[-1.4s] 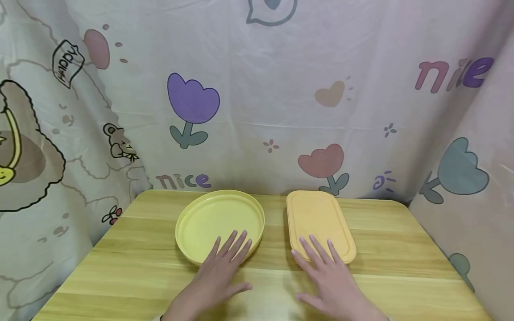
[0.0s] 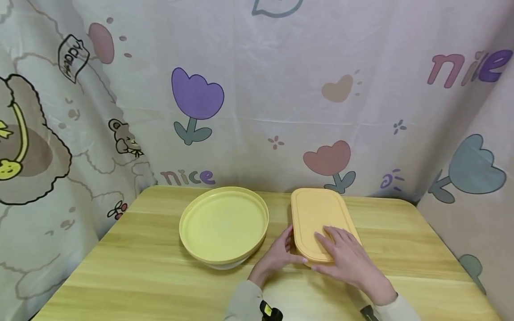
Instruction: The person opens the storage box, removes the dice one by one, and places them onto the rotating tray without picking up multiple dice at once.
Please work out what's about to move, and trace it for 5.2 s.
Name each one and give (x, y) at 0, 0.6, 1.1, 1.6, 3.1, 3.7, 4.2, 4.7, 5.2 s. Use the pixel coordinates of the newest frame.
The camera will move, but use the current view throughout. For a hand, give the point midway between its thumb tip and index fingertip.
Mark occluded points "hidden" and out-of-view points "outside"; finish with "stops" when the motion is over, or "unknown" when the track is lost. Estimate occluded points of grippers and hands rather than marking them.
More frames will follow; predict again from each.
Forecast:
orange rectangular box lid: (324, 224) (325, 223) (324, 218) (326, 215) (376, 210) (382, 221) (377, 229) (373, 230) (370, 226)
left hand: (296, 242) (296, 242) (296, 237) (295, 238) (294, 239) (294, 240) (294, 238) (294, 239) (289, 234)
right hand: (310, 253) (309, 250) (314, 243) (326, 241) (398, 237) (406, 244) (399, 250) (409, 249) (377, 235)

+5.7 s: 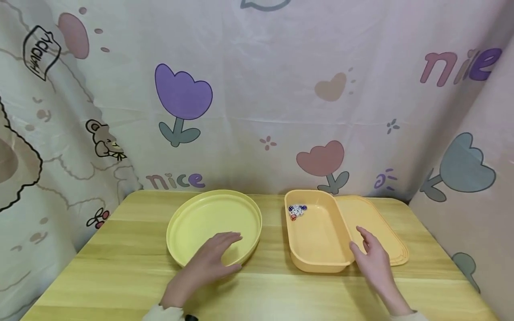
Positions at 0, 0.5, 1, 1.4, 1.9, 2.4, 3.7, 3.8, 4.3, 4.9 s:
blue die: (304, 208) (304, 208) (304, 208) (304, 208) (304, 208) (304, 208) (304, 198) (303, 193) (292, 195) (252, 228)
left hand: (236, 255) (228, 271) (225, 273) stops
right hand: (352, 237) (347, 238) (342, 237) (326, 213) (306, 193) (302, 204) (300, 201) (300, 197) (288, 198) (246, 230)

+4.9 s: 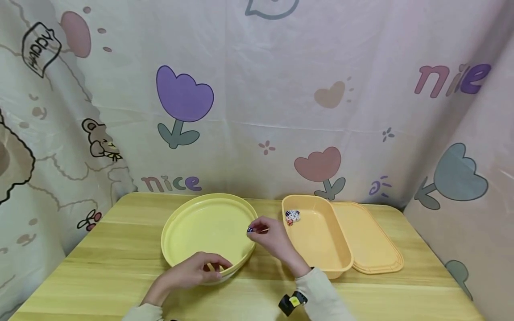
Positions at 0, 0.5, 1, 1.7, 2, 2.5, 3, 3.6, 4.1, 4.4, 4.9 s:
blue die: (251, 231) (241, 235) (232, 249) stops
right hand: (243, 234) (234, 240) (234, 237) (234, 236) (234, 236) (234, 236) (233, 229) (270, 188) (294, 200) (297, 210) (294, 220)

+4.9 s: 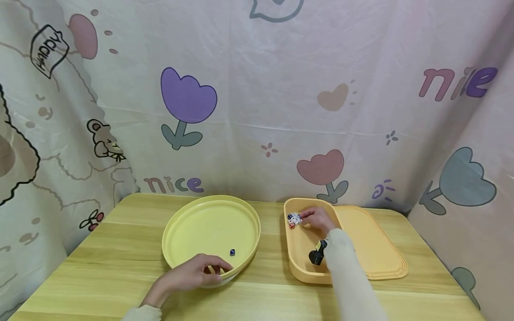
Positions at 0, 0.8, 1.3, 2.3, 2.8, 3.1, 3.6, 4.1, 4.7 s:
white die: (299, 220) (299, 220) (299, 217) (301, 208) (287, 206) (275, 215) (256, 230) (242, 239) (242, 239)
right hand: (296, 223) (296, 225) (297, 224) (296, 211) (281, 210) (270, 219) (248, 234) (235, 243) (235, 243)

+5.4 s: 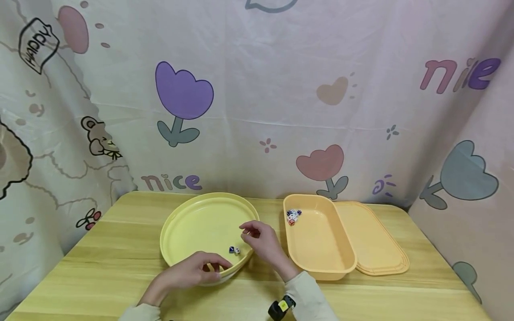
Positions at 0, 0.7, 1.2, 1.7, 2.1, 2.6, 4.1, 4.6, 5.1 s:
blue die: (299, 212) (299, 212) (299, 212) (299, 212) (299, 212) (299, 214) (304, 203) (301, 197) (295, 197)
right hand: (235, 234) (240, 220) (274, 191) (290, 197) (296, 207) (295, 216) (298, 206) (296, 200) (289, 202)

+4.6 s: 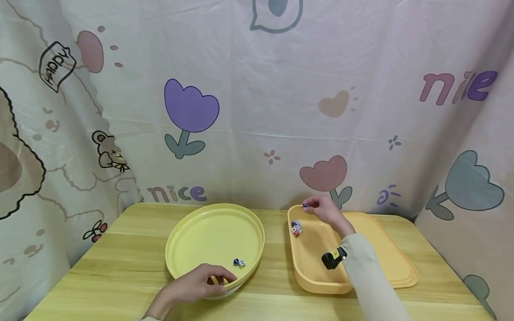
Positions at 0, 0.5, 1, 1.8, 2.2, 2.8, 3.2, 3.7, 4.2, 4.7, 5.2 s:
blue die: (305, 206) (299, 206) (288, 220) (272, 227) (245, 242) (244, 246) (244, 245) (247, 238) (250, 232) (250, 232) hidden
right hand: (300, 209) (293, 211) (282, 225) (264, 231) (238, 246) (236, 250) (236, 251) (237, 246) (236, 245) (235, 245) (242, 235)

